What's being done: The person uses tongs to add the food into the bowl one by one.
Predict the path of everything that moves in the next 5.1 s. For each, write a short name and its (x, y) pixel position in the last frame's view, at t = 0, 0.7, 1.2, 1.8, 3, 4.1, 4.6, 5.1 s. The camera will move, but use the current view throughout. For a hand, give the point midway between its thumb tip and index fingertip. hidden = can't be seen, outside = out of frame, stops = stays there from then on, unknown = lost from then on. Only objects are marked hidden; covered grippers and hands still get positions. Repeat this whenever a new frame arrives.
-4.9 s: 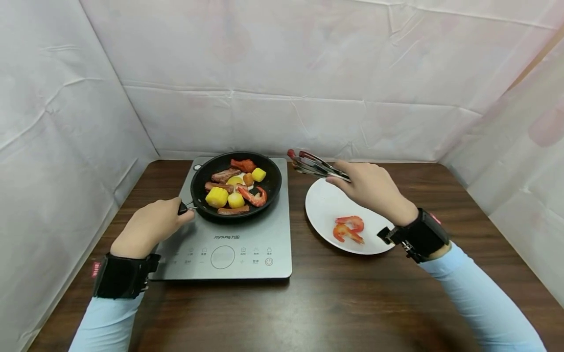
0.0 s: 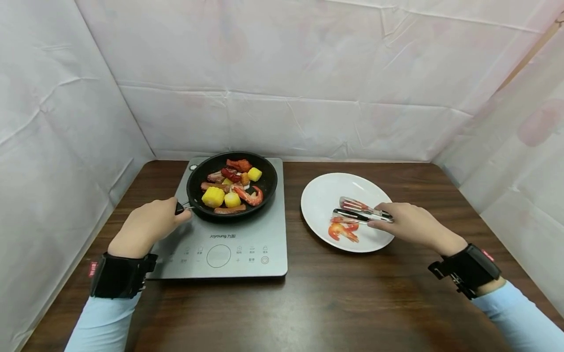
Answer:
metal tongs: (372, 215) (376, 216) (375, 215) (375, 211) (365, 190) (297, 167) (286, 178) (287, 179)
pink-red shrimp: (347, 223) (348, 220) (348, 219) (347, 215) (336, 192) (267, 172) (259, 185) (257, 189)
right hand: (372, 218) (377, 222) (379, 222) (377, 218) (367, 197) (297, 175) (286, 184) (284, 183)

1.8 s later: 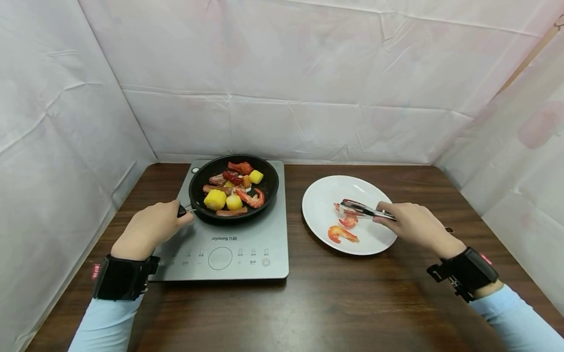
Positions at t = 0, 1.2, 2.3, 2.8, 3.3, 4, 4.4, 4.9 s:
metal tongs: (375, 213) (365, 192) (298, 170) (287, 180) (288, 181) (289, 182) (289, 184) (291, 187)
pink-red shrimp: (348, 217) (337, 194) (269, 175) (261, 187) stops
right hand: (377, 220) (368, 199) (298, 177) (287, 186) stops

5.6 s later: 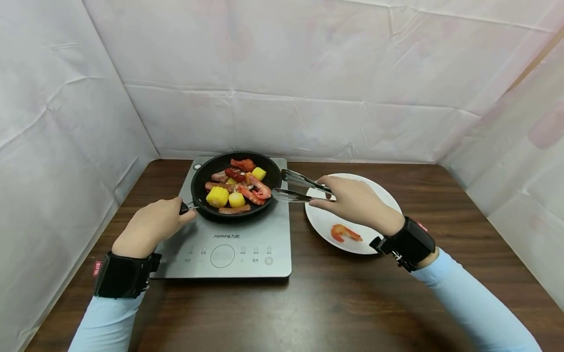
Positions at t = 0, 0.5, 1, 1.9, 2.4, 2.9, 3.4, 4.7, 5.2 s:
metal tongs: (316, 192) (349, 211) (367, 232) (375, 240) (376, 241) (376, 240) (368, 225) (320, 192) (290, 180)
orange shrimp: (342, 232) (342, 232) (342, 232) (347, 228) (348, 228) (349, 226) (345, 210) (297, 179) (265, 168)
right hand: (313, 197) (343, 216) (366, 236) (377, 249) (377, 252) (376, 247) (372, 235) (321, 201) (289, 186)

